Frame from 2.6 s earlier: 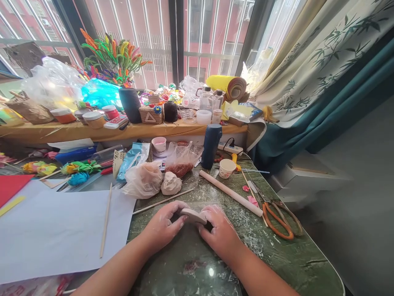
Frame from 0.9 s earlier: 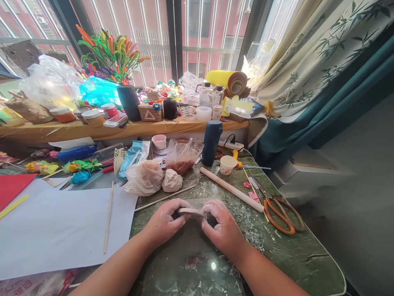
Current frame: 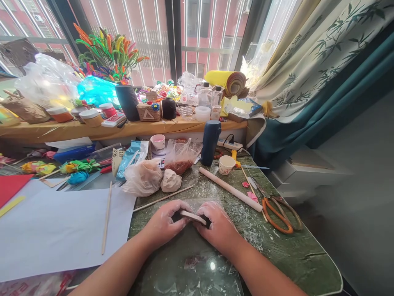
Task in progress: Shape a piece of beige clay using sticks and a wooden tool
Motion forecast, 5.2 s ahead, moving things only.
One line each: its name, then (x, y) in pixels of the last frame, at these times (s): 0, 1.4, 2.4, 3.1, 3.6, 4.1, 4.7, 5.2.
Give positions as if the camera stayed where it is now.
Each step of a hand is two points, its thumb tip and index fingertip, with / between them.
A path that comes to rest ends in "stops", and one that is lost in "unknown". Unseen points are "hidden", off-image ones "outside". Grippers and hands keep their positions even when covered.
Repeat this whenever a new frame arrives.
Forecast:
right hand: (196, 222)/(199, 225) (201, 220)/(199, 221) (198, 221)/(199, 221) (199, 219)/(199, 221) (197, 222)/(198, 222) (201, 219)/(201, 219) (199, 223)/(199, 219) (206, 220)/(201, 218)

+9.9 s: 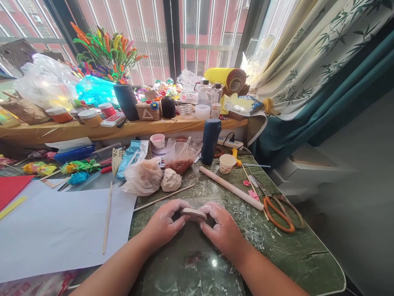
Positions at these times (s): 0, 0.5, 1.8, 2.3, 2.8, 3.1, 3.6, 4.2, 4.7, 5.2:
left hand: (187, 217)/(191, 214) (187, 218)/(190, 212) (189, 222)/(193, 212) (189, 223)/(190, 219) (187, 223)/(190, 217) (186, 222)/(191, 217) (186, 218)/(188, 216) (188, 220)/(193, 216) (193, 224)/(195, 218) (192, 220)/(195, 219)
right hand: (201, 220)/(197, 218) (200, 222)/(196, 220) (199, 222)/(197, 221) (198, 224)/(196, 222) (198, 225)/(200, 228) (198, 224)/(198, 226) (197, 225)/(198, 224) (200, 223)/(197, 217) (198, 224)/(197, 223) (196, 228)/(196, 218)

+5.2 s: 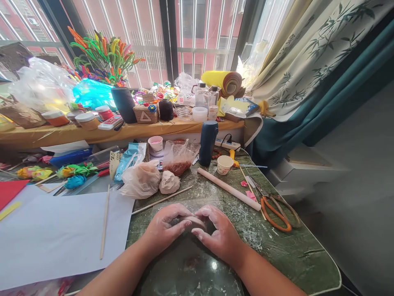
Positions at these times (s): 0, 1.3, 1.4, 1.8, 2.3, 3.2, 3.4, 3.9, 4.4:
beige clay disc: (194, 221) (177, 216) (178, 215) (190, 230) (191, 223) stops
thin wooden stick: (162, 201) (162, 201) (162, 201) (162, 201) (162, 201) (162, 201) (163, 200) (186, 203) (195, 206)
left hand: (191, 222)/(193, 221) (163, 195)/(185, 194) (161, 194)/(185, 192) (167, 217)/(183, 197) (168, 194)/(174, 197) (194, 234)/(193, 202) (167, 204)/(169, 201) (176, 206)/(180, 207) (181, 208)/(186, 208)
right hand: (195, 230)/(194, 220) (193, 228)/(190, 205) (197, 217)/(196, 200) (201, 211)/(187, 209) (193, 252)/(184, 220) (205, 228)/(201, 205) (206, 225)/(203, 205) (215, 214)/(210, 197) (211, 210)/(206, 211)

